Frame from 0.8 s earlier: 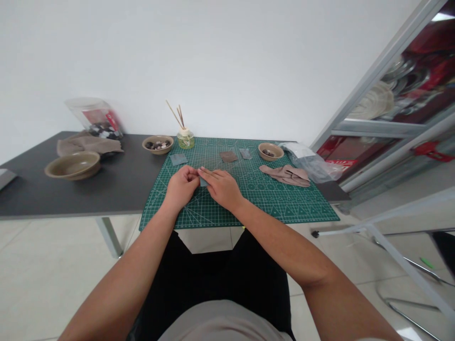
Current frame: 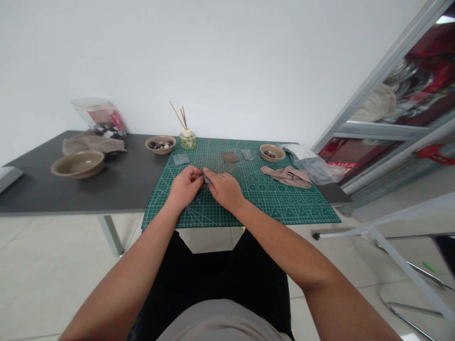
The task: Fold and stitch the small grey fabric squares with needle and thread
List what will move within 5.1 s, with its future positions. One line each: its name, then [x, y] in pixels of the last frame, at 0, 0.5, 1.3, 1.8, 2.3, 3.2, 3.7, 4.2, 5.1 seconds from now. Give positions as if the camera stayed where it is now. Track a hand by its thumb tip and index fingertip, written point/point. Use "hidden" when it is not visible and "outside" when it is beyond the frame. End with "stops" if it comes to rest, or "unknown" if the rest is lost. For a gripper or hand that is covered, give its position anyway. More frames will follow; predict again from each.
small grey fabric square: [207, 178] [209, 176] [205, 180] [207, 179] [205, 183] [205, 181] [205, 181] [206, 182] [220, 172]
right hand: [209, 183]/[202, 170] [211, 181]/[206, 168] [208, 184]/[200, 171] [210, 182]/[201, 171] [209, 184]/[199, 173] [208, 184]/[197, 172] [209, 184]/[198, 172] [209, 184]/[198, 174] [217, 173]/[213, 170]

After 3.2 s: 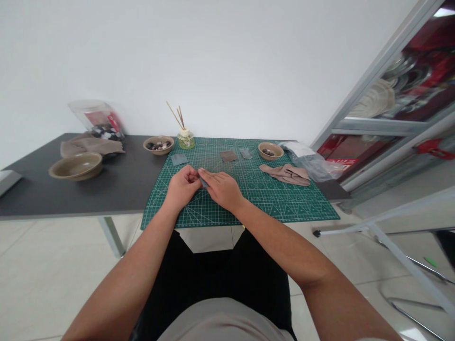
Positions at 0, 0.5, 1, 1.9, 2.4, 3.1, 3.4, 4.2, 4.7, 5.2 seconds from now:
small grey fabric square: [203, 181] [204, 181] [204, 181] [218, 172] stops
left hand: [202, 181]/[196, 180] [202, 178]/[198, 178] [200, 180]/[198, 179] [207, 177]/[204, 176] [208, 179]/[202, 173] [207, 178]/[204, 178] stops
right hand: [206, 184]/[196, 172] [207, 183]/[196, 171] [208, 184]/[196, 173] [215, 172]/[211, 169] [212, 174]/[210, 172] [208, 177]/[208, 177] stops

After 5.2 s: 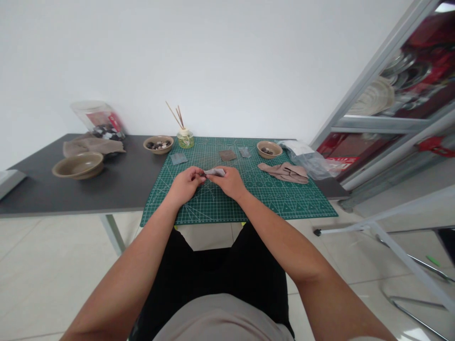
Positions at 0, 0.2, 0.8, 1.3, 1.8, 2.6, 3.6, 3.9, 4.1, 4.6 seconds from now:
small dark button: [203, 174] [203, 174] [203, 174] [203, 175] [203, 175] [202, 170] [203, 176] [204, 176] [203, 176] [193, 167]
left hand: [204, 179]/[204, 176] [204, 178]/[204, 175] [204, 179]/[204, 176] [204, 178]/[204, 176] [204, 178]/[205, 176] [205, 175]/[203, 170] [206, 179]/[202, 180] [206, 180]/[201, 182] [206, 180]/[200, 182] [196, 169]/[196, 164]
right hand: [207, 175]/[208, 176] [206, 177]/[207, 177] [206, 177]/[206, 175] [206, 178]/[206, 175] [207, 178]/[207, 176] [209, 174]/[212, 176] [207, 176]/[210, 178] [207, 177]/[209, 177] [207, 177]/[209, 179] [214, 173]/[214, 165]

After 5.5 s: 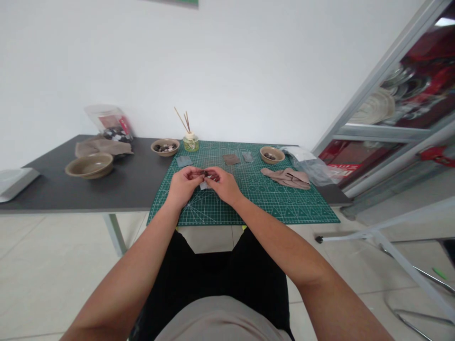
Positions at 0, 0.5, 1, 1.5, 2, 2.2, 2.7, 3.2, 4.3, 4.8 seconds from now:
small dark button: [204, 173] [209, 174] [208, 179] [211, 181] stops
left hand: [205, 176]/[203, 172] [206, 177]/[206, 172] [205, 183]/[208, 182] stops
right hand: [205, 179]/[202, 172] [209, 178]/[209, 174] [207, 182]/[208, 178] [209, 183]/[210, 185] [213, 183]/[215, 184] stops

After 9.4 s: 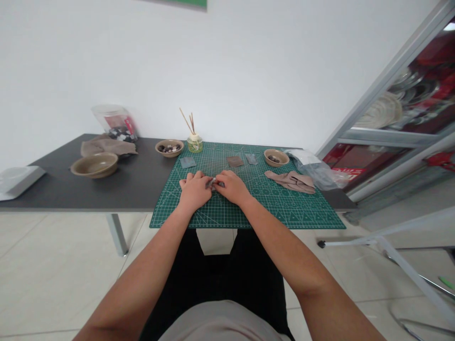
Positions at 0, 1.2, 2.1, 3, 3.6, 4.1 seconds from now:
small grey fabric square: [212, 185] [213, 183] [213, 184] [211, 183] [212, 182] [215, 176]
small dark button: [214, 184] [218, 183] [216, 185] [212, 181] [201, 174] [202, 174]
left hand: [210, 186]/[213, 182] [210, 186]/[212, 182] [209, 186]/[212, 182] [211, 185]/[213, 183] [203, 177]/[202, 175] [199, 174]/[206, 173]
right hand: [214, 186]/[217, 188] [216, 186]/[221, 188] [214, 187]/[219, 189] [212, 185]/[214, 180] [212, 190]/[215, 176] [216, 178]/[217, 182]

